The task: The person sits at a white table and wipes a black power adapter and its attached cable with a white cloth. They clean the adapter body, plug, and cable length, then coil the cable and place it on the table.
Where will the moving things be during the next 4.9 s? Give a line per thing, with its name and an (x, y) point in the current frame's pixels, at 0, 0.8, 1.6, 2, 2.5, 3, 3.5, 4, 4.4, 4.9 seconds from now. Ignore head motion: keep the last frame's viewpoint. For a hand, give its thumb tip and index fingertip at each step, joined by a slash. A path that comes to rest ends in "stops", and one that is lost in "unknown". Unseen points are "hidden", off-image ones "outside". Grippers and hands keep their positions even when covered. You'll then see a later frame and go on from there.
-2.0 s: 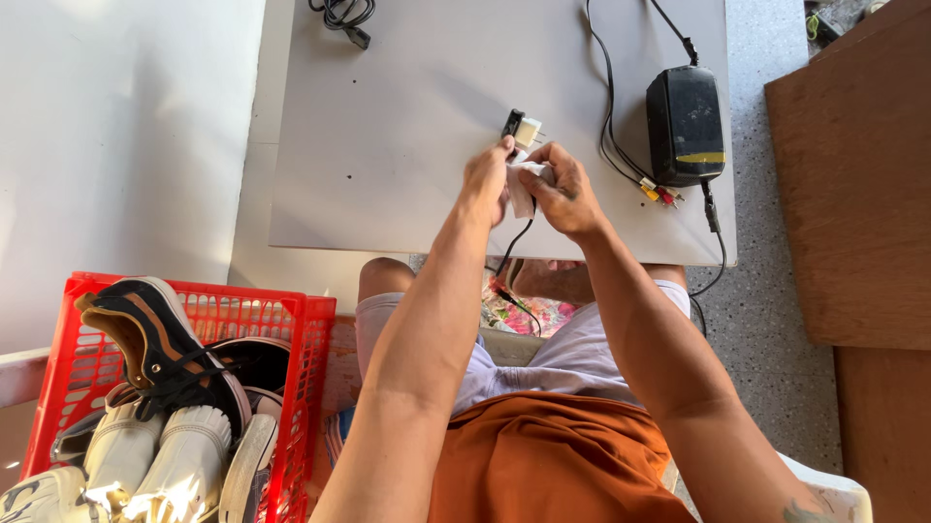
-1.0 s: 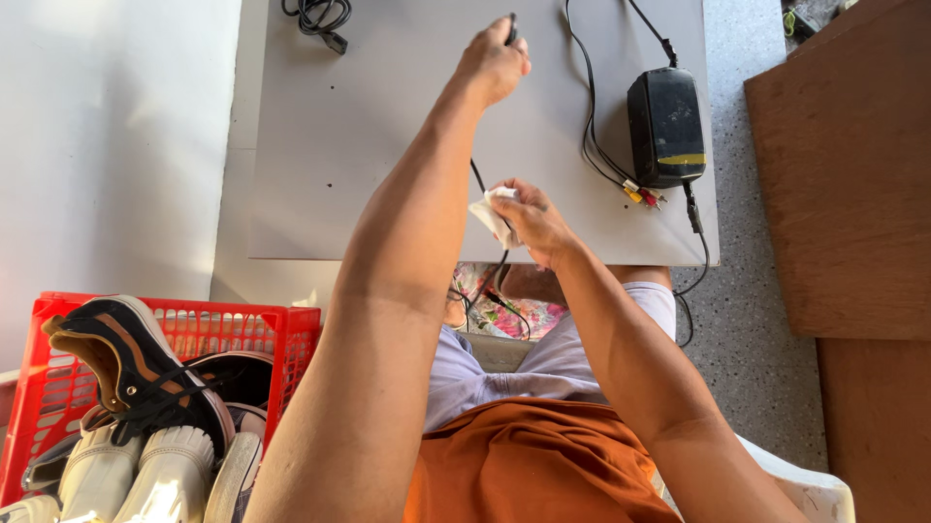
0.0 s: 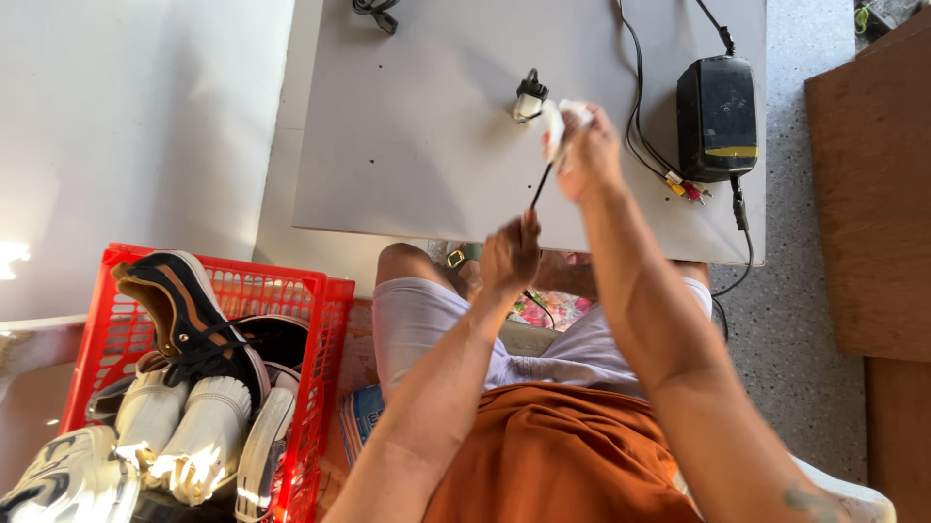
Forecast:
black power cord with white plug adapter: (531, 99) (520, 126) (519, 132) (511, 119) (514, 123) (529, 135) (530, 146) (531, 142) (530, 145) (541, 139)
white cloth: (559, 128) (548, 170) (553, 137) (549, 169) (528, 91) (539, 97) (538, 114) (561, 112) (555, 139) (569, 109)
left hand: (530, 210)/(535, 233) (538, 161)/(539, 193) (500, 159)/(529, 169) (497, 98)/(495, 95) (495, 85)/(514, 77) (509, 98)/(521, 89) (547, 158)/(519, 116) (548, 156)/(517, 126) (533, 155)/(511, 124) (558, 153)/(523, 125)
right hand: (573, 121)/(570, 114) (543, 170)/(547, 164) (552, 125)/(544, 123) (558, 152)/(541, 158) (521, 122)/(520, 99) (544, 101)/(542, 89) (552, 120)/(550, 95) (559, 113)/(569, 88) (567, 138)/(547, 129) (574, 113)/(570, 99)

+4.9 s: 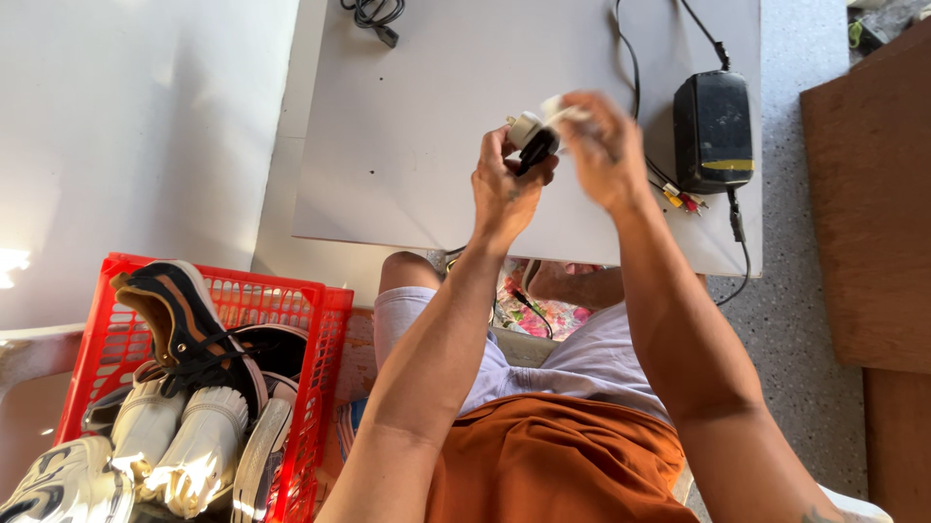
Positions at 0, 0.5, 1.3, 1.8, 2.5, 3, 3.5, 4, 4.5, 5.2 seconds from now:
black power cord with white plug adapter: (532, 142) (516, 111) (479, 119) (522, 186) (467, 209) (491, 227) (475, 225) (467, 218) (470, 227) (487, 224)
white cloth: (560, 112) (532, 152) (524, 204) (547, 130) (583, 159) (525, 142) (593, 157) (549, 117) (529, 170) (514, 159)
left hand: (550, 155)/(515, 129) (519, 121)/(511, 119) (489, 102)/(493, 139) (517, 105)/(533, 132) (467, 105)/(463, 131) (510, 126)/(503, 149) (500, 144)/(495, 163) (505, 144)/(500, 165) (493, 148)/(491, 166) (503, 148)/(507, 165)
right hand: (565, 116)/(561, 102) (525, 152)/(510, 158) (523, 188)/(511, 199) (539, 117)/(528, 131) (585, 143)/(580, 153) (524, 137)/(527, 147) (596, 144)/(597, 155) (555, 131)/(554, 112) (539, 163)/(534, 160) (515, 154)/(511, 152)

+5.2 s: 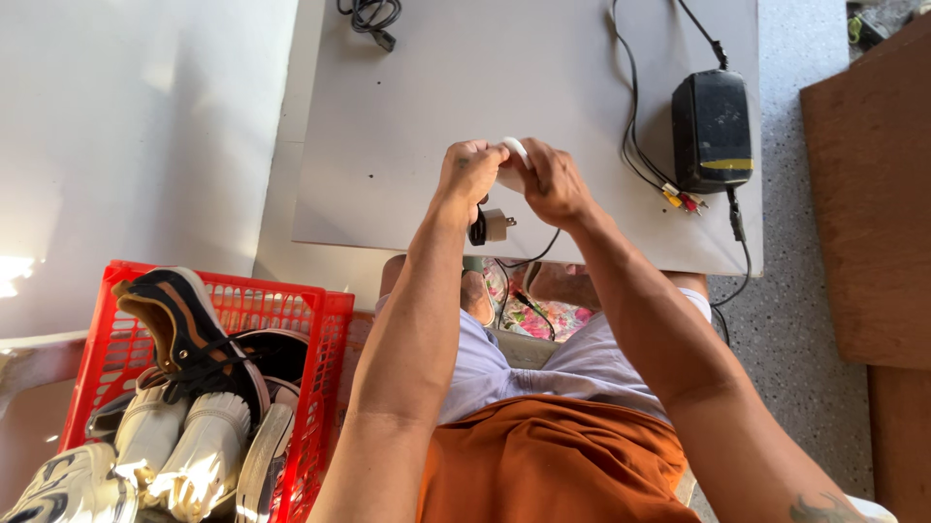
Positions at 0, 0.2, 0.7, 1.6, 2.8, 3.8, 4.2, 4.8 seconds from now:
black power cord with white plug adapter: (487, 225) (480, 235) (492, 230) (496, 225) (464, 209) (478, 236) (530, 218) (493, 236)
white cloth: (514, 160) (536, 173) (526, 150) (510, 144) (530, 167) (538, 126) (552, 137) (513, 133)
left hand: (502, 149)/(507, 166) (496, 153)/(497, 171) (508, 151)/(513, 164) (510, 145)/(518, 159) (503, 151)/(510, 174) (531, 157)/(518, 179) (519, 105)/(518, 141) (500, 141)/(502, 167)
right hand: (514, 155)/(510, 153) (541, 164)/(540, 161) (539, 164)/(534, 134) (526, 154)/(522, 140) (535, 167)/(524, 156) (552, 126)/(541, 113) (555, 133)/(551, 133) (520, 143)/(508, 140)

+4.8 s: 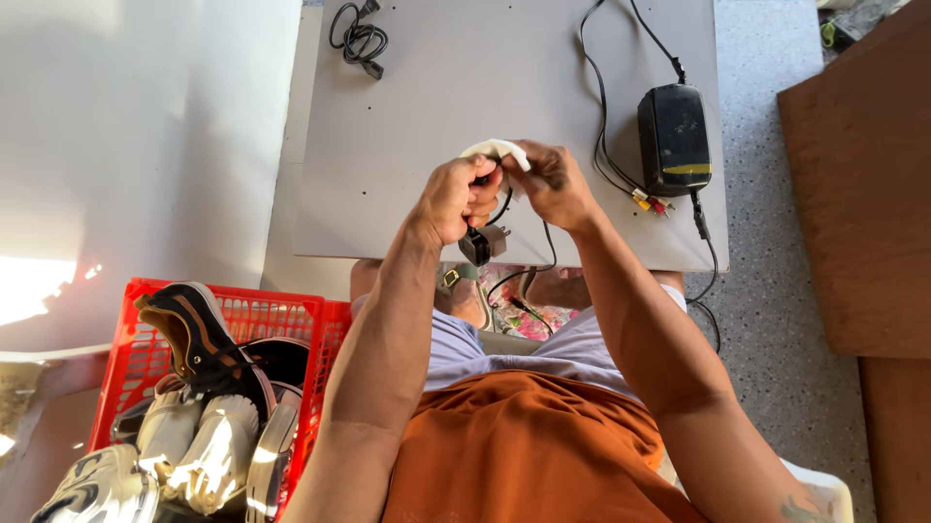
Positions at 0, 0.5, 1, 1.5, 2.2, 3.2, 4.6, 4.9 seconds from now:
black power cord with white plug adapter: (483, 244) (494, 235) (496, 218) (493, 212) (475, 228) (458, 208) (498, 235) (490, 236)
white cloth: (498, 151) (495, 179) (480, 182) (500, 202) (514, 144) (487, 206) (526, 176) (497, 146)
left hand: (486, 159)/(488, 182) (456, 141)/(464, 164) (455, 129)/(457, 135) (452, 134)/(460, 144) (482, 136)/(474, 156) (459, 131)/(466, 135) (481, 148)/(482, 179) (499, 159)/(497, 178)
right hand: (503, 160)/(493, 157) (499, 185)/(497, 174) (497, 193)/(486, 174) (495, 206)/(488, 175) (504, 159)/(509, 129) (486, 214)/(484, 206) (522, 165)/(507, 169) (519, 155)/(502, 137)

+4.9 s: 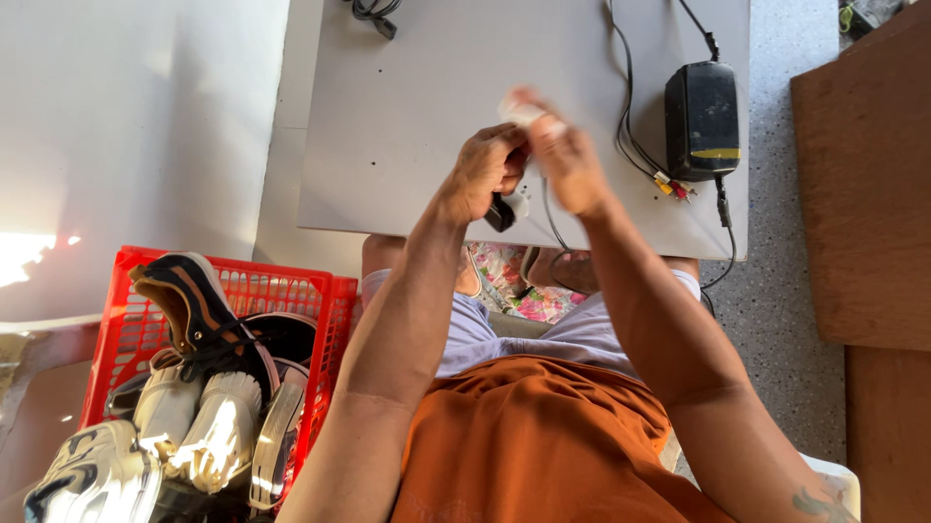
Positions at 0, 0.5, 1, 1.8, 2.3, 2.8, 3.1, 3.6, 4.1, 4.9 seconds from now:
black power cord with white plug adapter: (506, 211) (523, 225) (516, 218) (515, 217) (499, 205) (502, 202) (476, 199) (489, 188) (468, 133) (483, 226)
white cloth: (524, 113) (532, 133) (527, 130) (503, 158) (488, 175) (489, 162) (515, 174) (528, 147) (512, 194) (591, 86)
left hand: (520, 127)/(518, 148) (514, 149)/(515, 168) (507, 137)/(510, 157) (501, 118)/(511, 132) (481, 118)/(492, 131) (476, 104)/(486, 119) (473, 111)/(481, 122) (466, 88)/(485, 97) (483, 125)/(475, 90) (514, 153)/(515, 178)
right hand: (548, 124)/(528, 104) (541, 122)/(527, 154) (526, 130)/(514, 129) (514, 181)/(495, 156) (501, 175)/(487, 169) (504, 169)/(489, 160) (521, 162)/(512, 163) (510, 162)/(511, 149) (526, 209)/(524, 198) (562, 92)/(578, 83)

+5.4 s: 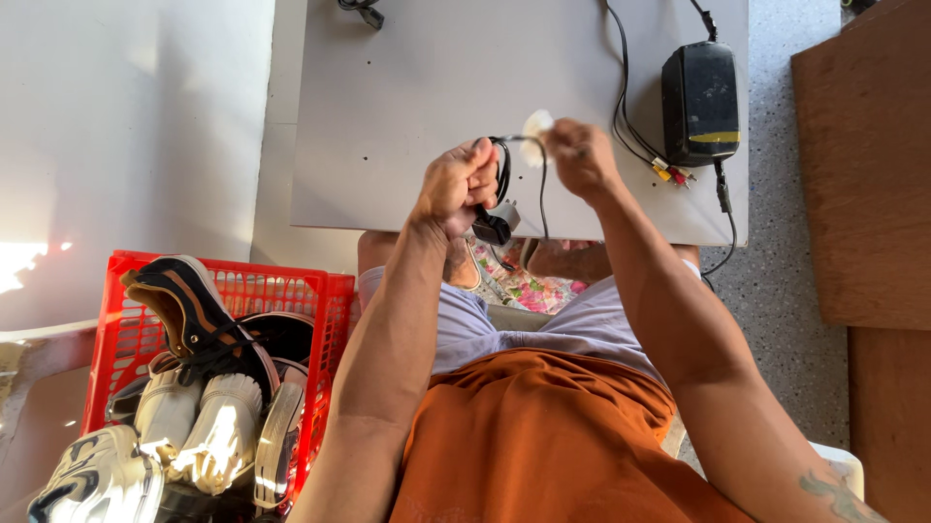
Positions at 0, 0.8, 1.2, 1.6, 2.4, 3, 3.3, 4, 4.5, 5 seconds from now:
black power cord with white plug adapter: (496, 225) (489, 212) (490, 135) (498, 193) (487, 231) (448, 164) (441, 99) (484, 218) (480, 206) (489, 207)
white cloth: (537, 135) (510, 171) (485, 154) (491, 115) (549, 95) (493, 198) (499, 200) (552, 73) (516, 149) (485, 123)
left hand: (483, 139)/(490, 162) (464, 112)/(472, 133) (438, 95)/(503, 123) (461, 93)/(522, 124) (519, 154)/(505, 187) (435, 83)/(434, 65) (450, 86)/(446, 61) (501, 133)/(501, 165) (457, 95)/(471, 126) (459, 100)/(467, 129)
right hand: (546, 133)/(548, 143) (523, 171)/(517, 164) (485, 164)/(479, 147) (507, 125)/(500, 115) (559, 77)/(559, 94) (510, 186)/(515, 200) (509, 186)/(521, 182) (564, 55)/(569, 71) (521, 154)/(516, 172) (505, 143)/(497, 129)

